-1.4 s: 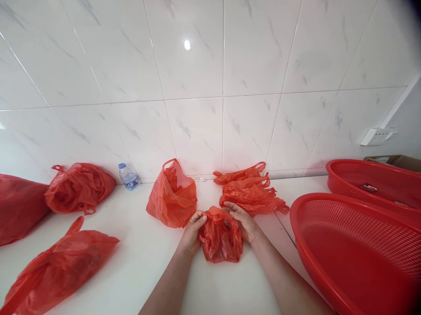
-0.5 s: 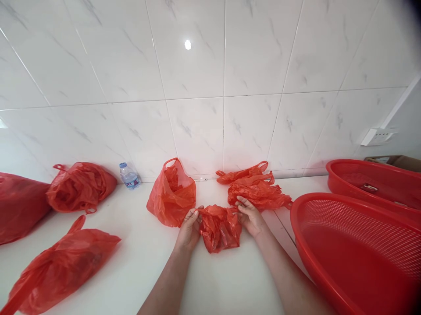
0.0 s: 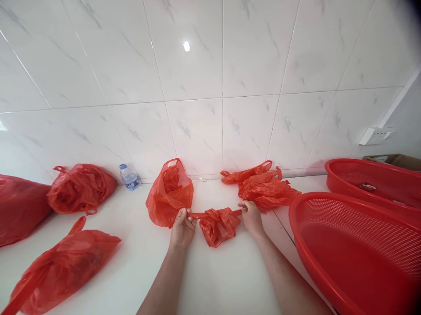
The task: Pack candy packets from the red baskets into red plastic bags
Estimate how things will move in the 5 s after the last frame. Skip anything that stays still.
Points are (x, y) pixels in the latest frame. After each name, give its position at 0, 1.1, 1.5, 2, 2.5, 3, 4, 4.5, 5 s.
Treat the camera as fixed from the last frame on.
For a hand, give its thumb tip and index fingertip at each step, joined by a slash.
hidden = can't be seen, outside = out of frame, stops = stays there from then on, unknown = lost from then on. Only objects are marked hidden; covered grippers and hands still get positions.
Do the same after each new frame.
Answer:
small filled red plastic bag: (218, 226) (216, 236) (168, 258) (122, 263) stops
thin translucent red plastic bag: (264, 193) (264, 193) (264, 193) (257, 201) (253, 208) (244, 207) (219, 209) (208, 218) (217, 221)
left hand: (185, 210)/(184, 212) (208, 231)/(210, 226) (157, 262)/(158, 248) (196, 253)/(199, 237) (218, 228)/(207, 211) (219, 231)/(219, 223) (181, 218)/(191, 210) (178, 218)/(193, 211) (197, 218)/(200, 216)
right hand: (244, 210)/(238, 206) (240, 209)/(245, 194) (237, 212)/(235, 202) (233, 208)/(227, 202) (216, 223)/(207, 216) (253, 220)/(250, 212) (229, 226)/(230, 229) unknown

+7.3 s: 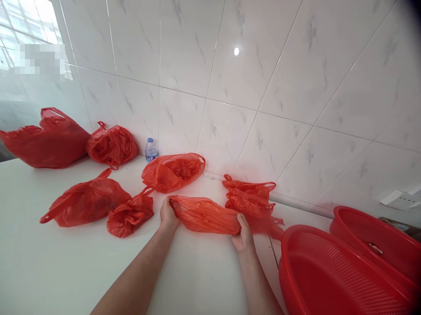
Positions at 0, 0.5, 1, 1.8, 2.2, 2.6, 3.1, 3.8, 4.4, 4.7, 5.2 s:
thin translucent red plastic bag: (205, 215) (211, 217) (203, 202) (210, 220) (206, 226) (203, 236) (207, 234) (209, 231) (208, 237) stops
left hand: (172, 198)/(174, 200) (201, 211)/(203, 195) (187, 205)/(186, 204) (183, 205)/(183, 198) (184, 207)/(182, 211) (182, 215)/(179, 219) (179, 215)/(177, 217) (177, 216)/(174, 219) (182, 216)/(183, 219) (173, 213)/(168, 208) (196, 236)/(205, 226)
right hand: (238, 214)/(238, 213) (239, 213)/(233, 209) (215, 221)/(220, 216) (232, 219)/(231, 216) (233, 224)/(231, 219) (222, 236)/(225, 228) (236, 239)/(237, 236) (260, 234)/(259, 236) (197, 255)/(200, 239) (194, 261)/(200, 238) (204, 248)/(199, 245)

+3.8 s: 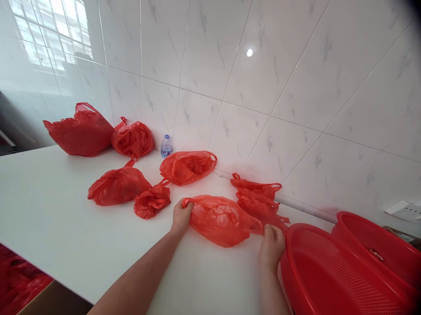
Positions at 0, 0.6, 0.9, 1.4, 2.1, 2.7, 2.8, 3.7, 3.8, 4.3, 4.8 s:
thin translucent red plastic bag: (220, 220) (219, 226) (216, 226) (217, 227) (218, 234) (222, 245) (222, 245) (223, 241) (220, 239) (224, 239) (224, 239)
left hand: (193, 204)/(191, 207) (199, 204)/(200, 207) (191, 200)/(187, 196) (210, 222)/(217, 215) (208, 234)/(210, 220) (220, 261)/(229, 250) (219, 260)/(229, 250) (214, 224)/(221, 222) (213, 223)/(220, 222) (214, 224)/(220, 223) (204, 211)/(209, 208)
right hand: (267, 226)/(266, 228) (210, 239)/(212, 227) (208, 244)/(212, 226) (217, 233)/(212, 231) (239, 229)/(243, 218) (251, 228)/(249, 231) (253, 227)/(251, 228) (240, 226)/(234, 222) (244, 230)/(237, 226) (277, 290)/(276, 279) (271, 295)/(283, 287)

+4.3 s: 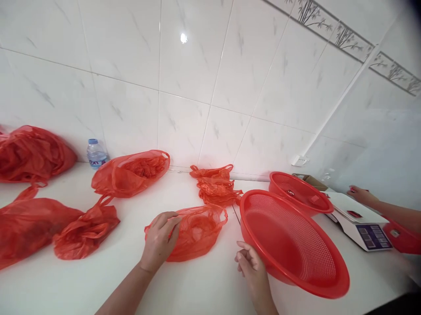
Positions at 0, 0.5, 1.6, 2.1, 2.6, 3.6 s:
left hand: (176, 225)/(181, 222) (162, 217)/(167, 212) (177, 227)/(186, 218) (161, 215)/(160, 221) (166, 214)/(163, 217) (164, 213)/(162, 215)
right hand: (238, 252)/(237, 244) (235, 259)/(243, 247) (197, 229)/(192, 223) (206, 235)/(197, 229) (305, 259)/(309, 247) (300, 270)/(296, 259)

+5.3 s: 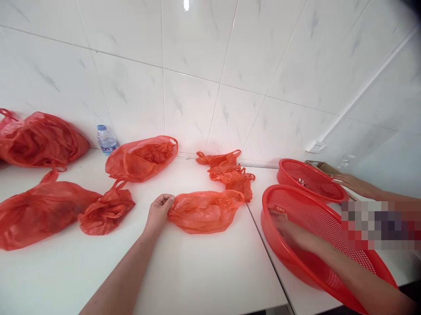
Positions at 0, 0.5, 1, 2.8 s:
handful of red candy packets: hidden hidden (235, 207) (197, 212)

